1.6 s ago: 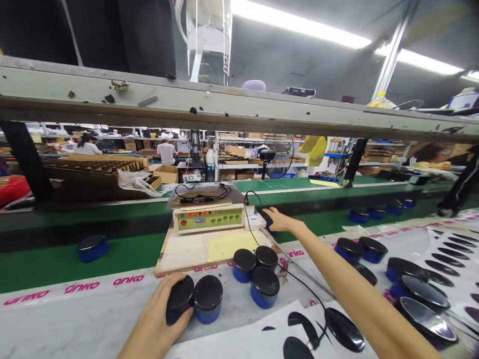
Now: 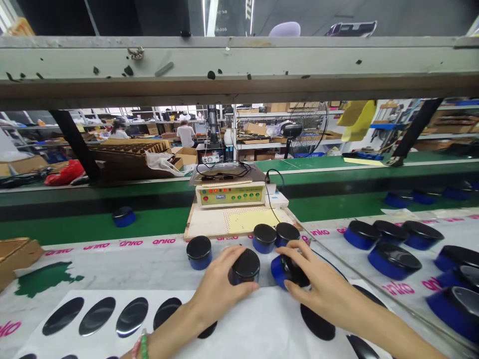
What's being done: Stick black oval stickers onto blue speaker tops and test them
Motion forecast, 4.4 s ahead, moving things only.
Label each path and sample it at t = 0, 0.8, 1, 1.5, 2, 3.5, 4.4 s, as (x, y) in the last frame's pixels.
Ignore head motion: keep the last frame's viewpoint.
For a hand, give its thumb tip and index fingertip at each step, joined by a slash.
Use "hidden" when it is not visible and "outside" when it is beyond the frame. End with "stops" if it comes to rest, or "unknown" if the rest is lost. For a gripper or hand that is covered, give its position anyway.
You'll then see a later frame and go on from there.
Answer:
blue speaker with black top: (245, 268) (252, 309) (221, 314) (133, 261) (153, 269) (162, 274) (165, 275)
blue speaker with black top: (199, 252) (199, 252) (199, 252) (205, 243) (228, 241) stops
left hand: (254, 284)/(249, 248) (254, 341)/(263, 285) (234, 329)/(230, 277) (112, 244)/(142, 239) (145, 253)/(166, 248) (156, 255)/(173, 253) (160, 256)/(176, 255)
right hand: (289, 279)/(275, 254) (263, 249)/(255, 230) (259, 248)/(249, 238) (205, 260)/(193, 241) (248, 193)/(247, 183) (255, 190)/(255, 182) (256, 190)/(256, 182)

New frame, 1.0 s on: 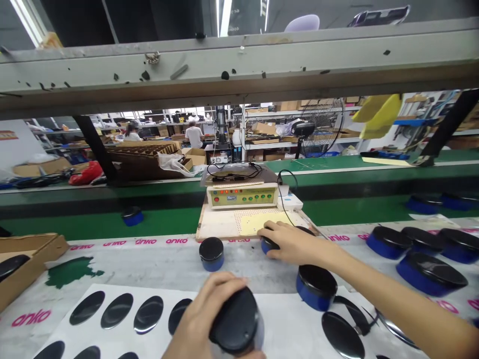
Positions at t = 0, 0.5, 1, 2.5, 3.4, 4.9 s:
blue speaker with black top: (236, 319) (149, 259) (167, 268) (175, 274) (178, 274) (204, 283)
blue speaker with black top: (212, 253) (217, 244) (241, 243) stops
left hand: (250, 337)/(246, 281) (131, 243)/(157, 239) (160, 252)/(180, 249) (171, 255)/(186, 254) (174, 256)/(189, 255) (215, 283)/(189, 247)
right hand: (272, 252)/(261, 240) (217, 261)/(205, 242) (260, 194)/(259, 184) (267, 191)/(267, 183) (268, 191)/(268, 183) (239, 210)/(237, 196)

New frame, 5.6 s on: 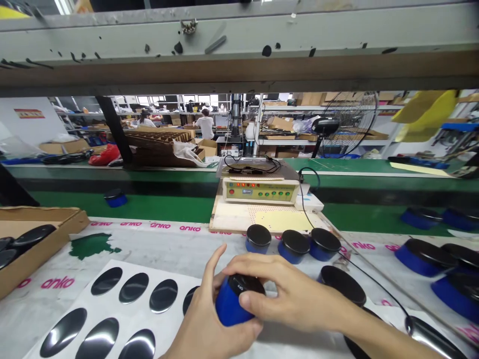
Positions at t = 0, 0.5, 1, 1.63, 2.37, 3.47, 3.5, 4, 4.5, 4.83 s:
blue speaker with black top: (238, 299) (230, 281) (208, 262) (198, 257) outside outside outside outside outside outside
black oval sticker: (236, 315) (236, 315) (236, 315) (274, 338) outside outside outside (289, 358) (288, 358) outside
left hand: (256, 312)/(221, 245) (246, 290)/(221, 243) (223, 256)/(200, 233) (205, 247)/(192, 239) outside/(285, 312) outside/(287, 324) outside/(287, 324) outside/(286, 324) outside/(290, 329) outside/(283, 314)
right hand: (241, 303)/(218, 282) (252, 299)/(229, 258) unknown

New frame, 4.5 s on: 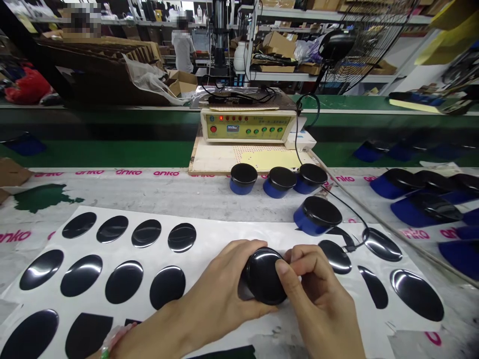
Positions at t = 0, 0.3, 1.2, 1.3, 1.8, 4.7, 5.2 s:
blue speaker with black top: (263, 277) (271, 284) (162, 139) (152, 134) hidden hidden hidden
blue speaker with black top: (317, 215) (317, 215) (317, 215) (318, 215) (241, 199) stops
blue speaker with black top: (394, 183) (394, 183) (394, 183) (394, 183) (394, 183) (404, 203) (382, 171)
black oval sticker: (267, 275) (273, 281) (161, 132) (150, 128) hidden hidden hidden
left hand: (279, 307)/(269, 249) (277, 305)/(264, 238) (173, 141)/(162, 126) (166, 135)/(157, 125) (269, 145)/(266, 146) unknown
right hand: (281, 263)/(291, 282) (261, 265)/(272, 247) (349, 232)/(343, 211) (325, 224)/(325, 197) (241, 226)/(237, 191) (376, 217)/(376, 192) (400, 201)/(365, 189)

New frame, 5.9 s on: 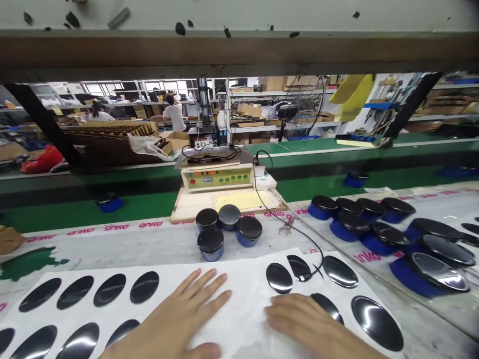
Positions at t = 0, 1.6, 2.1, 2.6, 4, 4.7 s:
blue speaker with black top: (249, 230) (278, 302) (279, 325) hidden (238, 338) (238, 340)
black oval sticker: (279, 277) hidden (276, 266) (267, 264) (211, 326) (211, 325)
left hand: (222, 348)/(236, 295) (302, 350)/(273, 273) (257, 344)/(265, 307) unknown

